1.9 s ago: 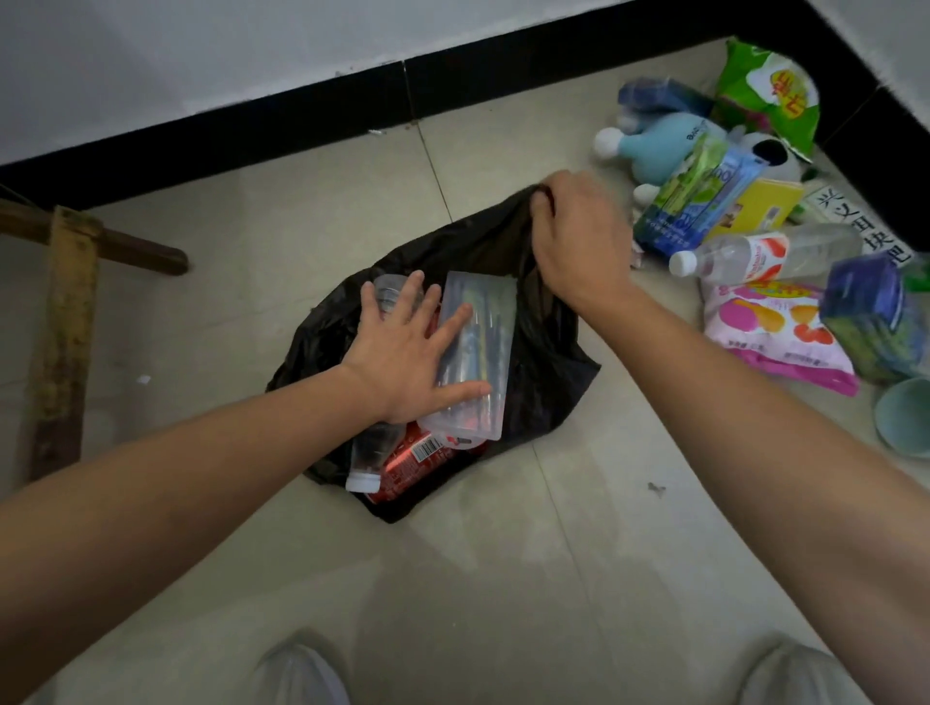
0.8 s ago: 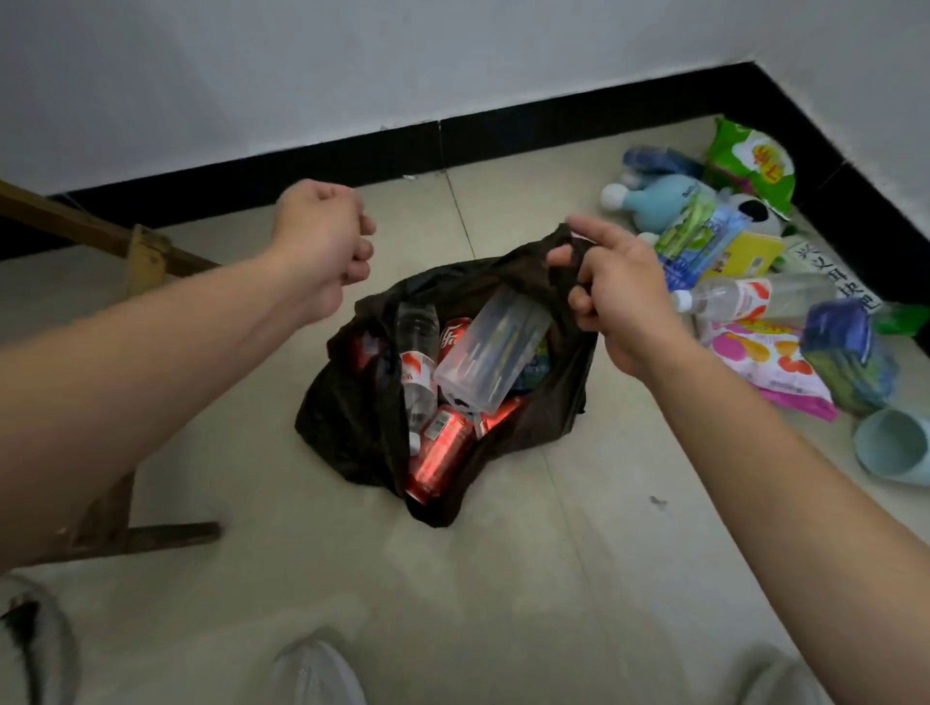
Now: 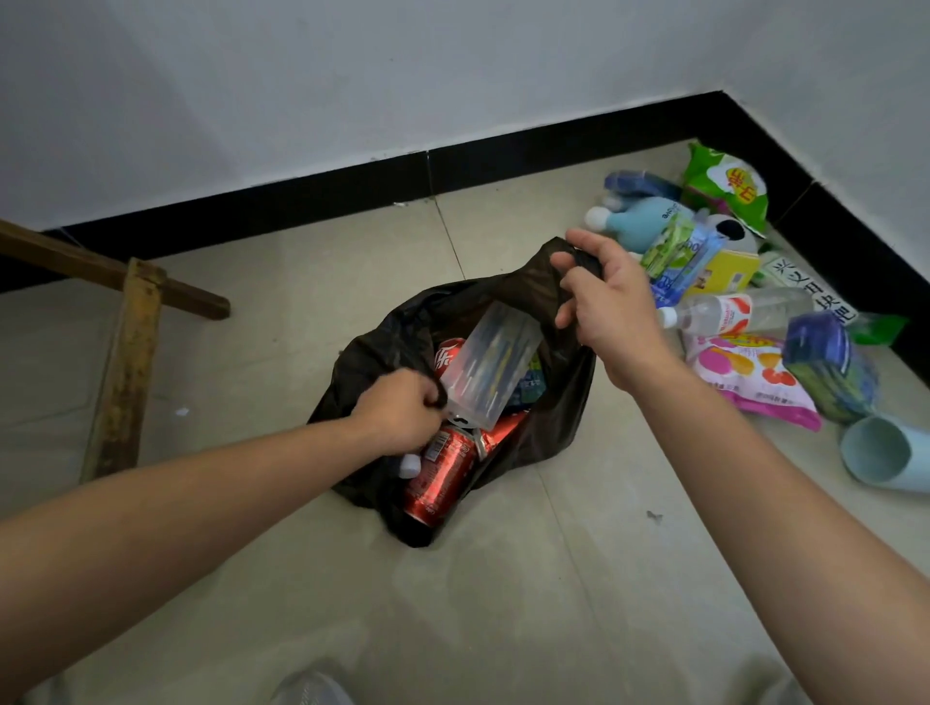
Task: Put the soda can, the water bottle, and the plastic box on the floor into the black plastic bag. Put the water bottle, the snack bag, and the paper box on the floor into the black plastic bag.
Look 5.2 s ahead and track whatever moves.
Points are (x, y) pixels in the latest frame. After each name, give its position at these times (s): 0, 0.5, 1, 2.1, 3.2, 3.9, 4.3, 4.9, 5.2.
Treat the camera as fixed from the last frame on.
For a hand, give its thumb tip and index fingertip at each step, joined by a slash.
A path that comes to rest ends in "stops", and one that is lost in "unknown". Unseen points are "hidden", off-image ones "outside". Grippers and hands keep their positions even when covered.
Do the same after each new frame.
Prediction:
black plastic bag: (458, 392) (478, 309) (476, 340) (480, 373) (450, 354) stops
clear water bottle with red and white label: (741, 313) (741, 313) (741, 313) (741, 313) (741, 313) (796, 266) (708, 165) (499, 355) (433, 332)
pink snack bag: (750, 376) (750, 376) (750, 376) (750, 376) (750, 390) (769, 418) (813, 253) (568, 269) (528, 357)
left hand: (444, 413)/(435, 422) (313, 66)/(325, 30) (352, 180)/(331, 162) (474, 324)/(465, 274) (767, 290)/(752, 263) (792, 306)/(756, 273) (719, 180)/(687, 171) (508, 364)/(480, 344) (456, 333)/(420, 326)
right hand: (573, 274)/(574, 233) (692, 66)/outside (656, 229)/(669, 196) (531, 357)/(529, 297) (706, 415)/(752, 369) (727, 449)/(770, 410) (773, 269)/(831, 261) (565, 304)/(588, 245) (540, 387)/(537, 325)

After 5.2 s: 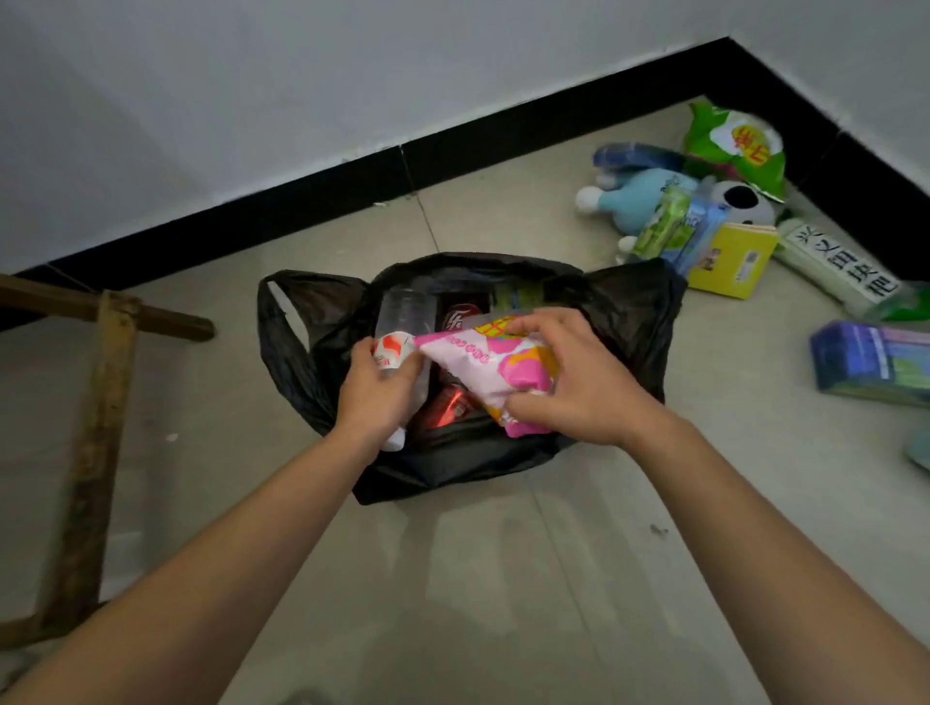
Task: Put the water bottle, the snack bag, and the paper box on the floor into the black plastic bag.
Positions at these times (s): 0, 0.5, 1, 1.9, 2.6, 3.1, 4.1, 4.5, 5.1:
clear water bottle with red and white label: (398, 346) (379, 336) (371, 336) (378, 308) (432, 309) hidden hidden hidden hidden
pink snack bag: (494, 371) (474, 331) (477, 329) (480, 299) (517, 403) stops
blue-green tissue pack: (679, 228) (679, 228) (679, 228) (679, 228) (679, 228) (678, 227) (459, 258) (412, 309) (425, 313)
blue-purple and pink tissue pack: (872, 363) (872, 363) (872, 363) (872, 363) (872, 363) (795, 389) (672, 201) (526, 324) (492, 307)
left hand: (422, 346)/(390, 338) (392, 349)/(351, 331) (369, 350)/(339, 337) (387, 309)/(363, 287) (724, 263)/(698, 213) (721, 260)/(649, 190) (495, 290)/(437, 256) (440, 318)/(368, 306) (407, 325)/(393, 311)
right hand: (505, 405)/(505, 333) (464, 346)/(481, 293) (449, 350)/(485, 294) (514, 295)/(543, 248) (833, 358)/(905, 319) (764, 399)/(833, 353) (634, 197)/(722, 157) (500, 321)/(554, 298) (482, 345)/(506, 295)

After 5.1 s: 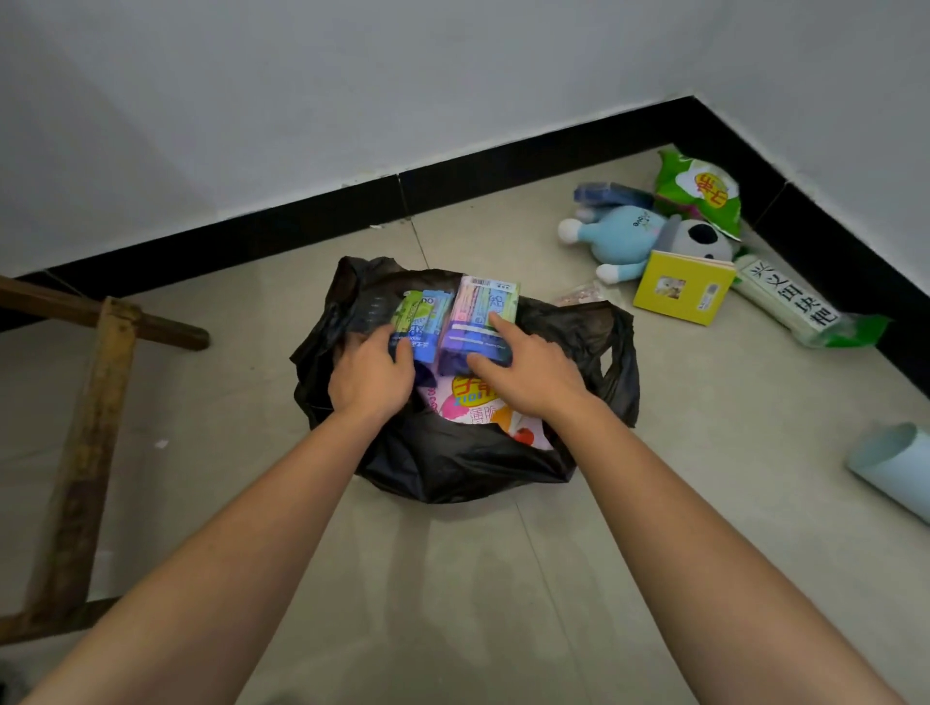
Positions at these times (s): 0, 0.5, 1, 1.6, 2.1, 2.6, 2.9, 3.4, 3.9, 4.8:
black plastic bag: (465, 400) (464, 396) (469, 391) (466, 371) (460, 373) (451, 385) (469, 422) stops
blue-purple and pink tissue pack: (481, 324) (508, 301) (509, 310) (510, 316) (519, 330) (526, 322) (517, 329) stops
small yellow box: (683, 286) (683, 286) (683, 286) (683, 286) (683, 286) (683, 286) (683, 281) (677, 335) (682, 327) (701, 344)
clear packet of small beads: (586, 295) (586, 295) (586, 295) (586, 295) (586, 295) (586, 295) (586, 295) (586, 295) (610, 316) (525, 223)
left hand: (403, 337)/(389, 325) (524, 348)/(515, 301) (521, 358)/(513, 324) (547, 355)/(518, 327) (542, 386)/(527, 332) (546, 308)/(530, 299) (539, 255)/(528, 261) (640, 273)/(635, 247) (623, 346)/(584, 285) (501, 190)/(502, 193)
right hand: (472, 357)/(494, 313) (570, 329)/(585, 337) (572, 309)/(587, 314) (617, 238)/(616, 249) (650, 258)/(646, 275) (639, 262)/(652, 319) (670, 301)/(696, 270) (666, 334)/(707, 322) (645, 342)/(682, 317) (669, 352)/(720, 328)

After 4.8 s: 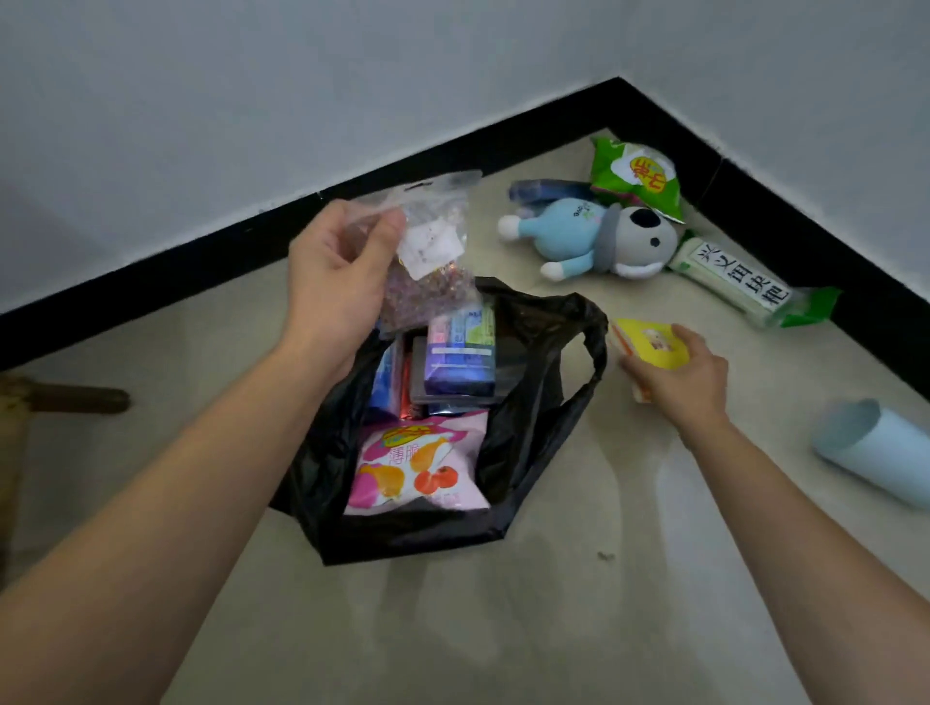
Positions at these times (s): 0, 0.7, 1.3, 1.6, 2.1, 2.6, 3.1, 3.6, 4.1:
black plastic bag: (443, 422) (391, 437) (391, 419) (397, 432) (403, 423) (388, 429) (381, 402) stops
small yellow box: (652, 346) (452, 333) (343, 442) (373, 475) stops
clear packet of small beads: (421, 254) (522, 557) (522, 557) (522, 557) (565, 554) (436, 358) (314, 478) stops
light blue cup: (876, 449) (876, 449) (876, 449) (876, 449) (876, 449) (876, 449) (876, 449) (876, 449) (736, 364)
left hand: (399, 214)/(400, 217) (339, 390)/(324, 364) (198, 338)/(214, 353) (295, 305)/(298, 356) (376, 353)/(364, 375) (177, 351)/(217, 398) (166, 348)/(142, 347) (590, 319)/(549, 266) (660, 377)/(632, 327)
right hand: (623, 356)/(672, 322) (427, 367)/(470, 305) (365, 441)/(338, 406) (395, 457)/(387, 411) (541, 544)/(579, 482) (446, 312)/(471, 296) (340, 433)/(353, 396) (739, 371)/(756, 344) (708, 380)/(759, 337)

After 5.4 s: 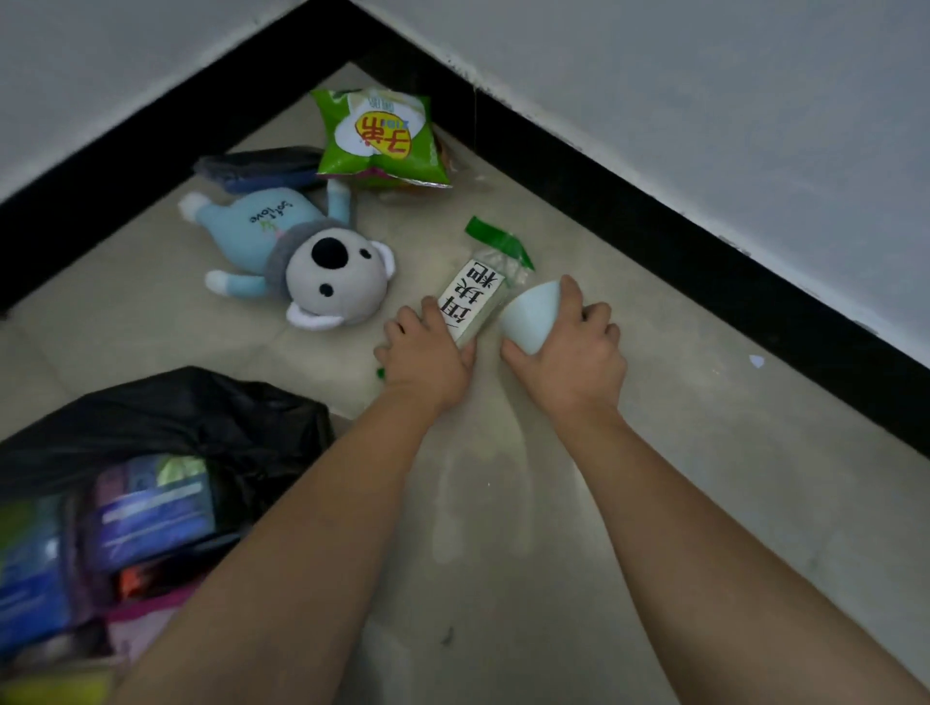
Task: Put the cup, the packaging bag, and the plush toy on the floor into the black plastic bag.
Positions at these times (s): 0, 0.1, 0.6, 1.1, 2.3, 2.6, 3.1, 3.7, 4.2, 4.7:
black plastic bag: (145, 516) (145, 516) (145, 516) (145, 516) (175, 565) (192, 544) (129, 521) stops
light blue cup: (541, 320) (541, 326) (498, 412) (245, 430) outside outside outside stops
white and green food package with Chinese characters: (465, 301) (463, 326) (114, 482) (130, 636) (152, 625) stops
blue and gray koala plush toy: (295, 254) (295, 254) (295, 254) (295, 254) (295, 254) (295, 254) (295, 254) (295, 254) (285, 260) (313, 271)
green snack bag: (381, 137) (381, 137) (381, 137) (381, 137) (381, 137) (381, 137) (381, 137) (381, 137) (370, 135) (444, 255)
left hand: (470, 338)/(424, 298) (473, 364)/(422, 335) (150, 532)/(130, 500) outside/(49, 616) outside outside outside (314, 324)/(255, 244) (348, 321)/(314, 264) (354, 344)/(345, 305)
right hand: (508, 341)/(569, 280) (509, 347)/(571, 289) (440, 403)/(537, 368) (127, 426)/(276, 366) outside outside (291, 336)/(300, 332) (401, 278)/(421, 243) (408, 192)/(416, 151) (488, 319)/(499, 266)

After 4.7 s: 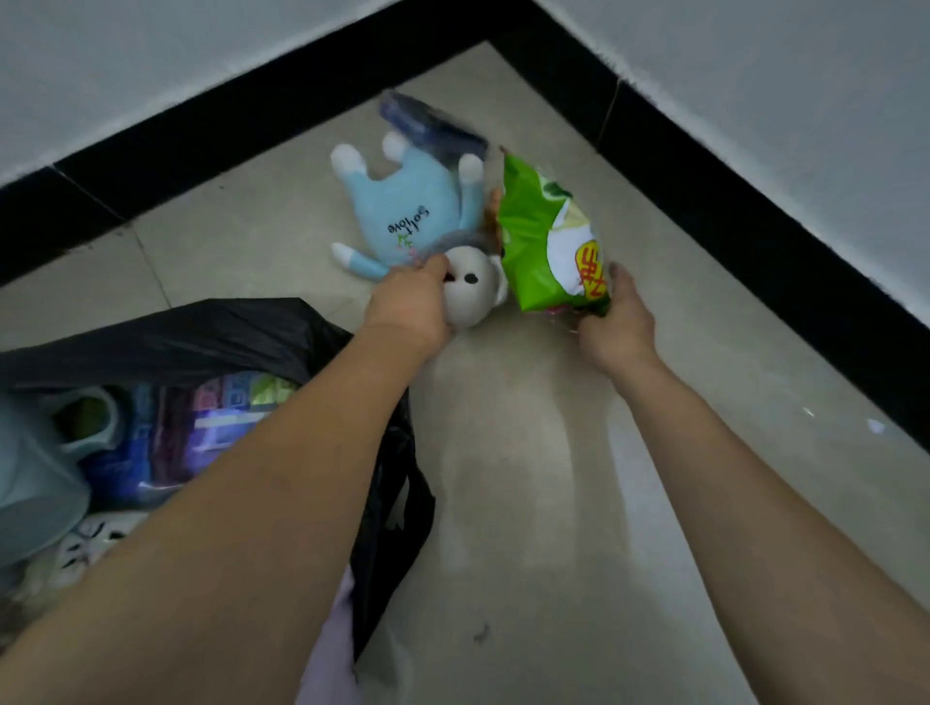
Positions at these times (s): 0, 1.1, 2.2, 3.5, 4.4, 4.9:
black plastic bag: (196, 436) (196, 436) (196, 436) (196, 436) (222, 491) (244, 482)
blue and gray koala plush toy: (426, 233) (453, 499) stops
green snack bag: (552, 244) (394, 147) (511, 326) (152, 397) outside outside
orange soap dish in clear wrapper: (496, 215) (300, 281) (361, 329) (184, 486) stops
left hand: (446, 314)/(443, 274) (106, 513)/(87, 476) (284, 358)/(264, 338) outside outside outside
right hand: (584, 318)/(604, 266) (396, 346)/(376, 314) (507, 360)/(553, 290) (228, 426)/(288, 305) (82, 693)/outside outside

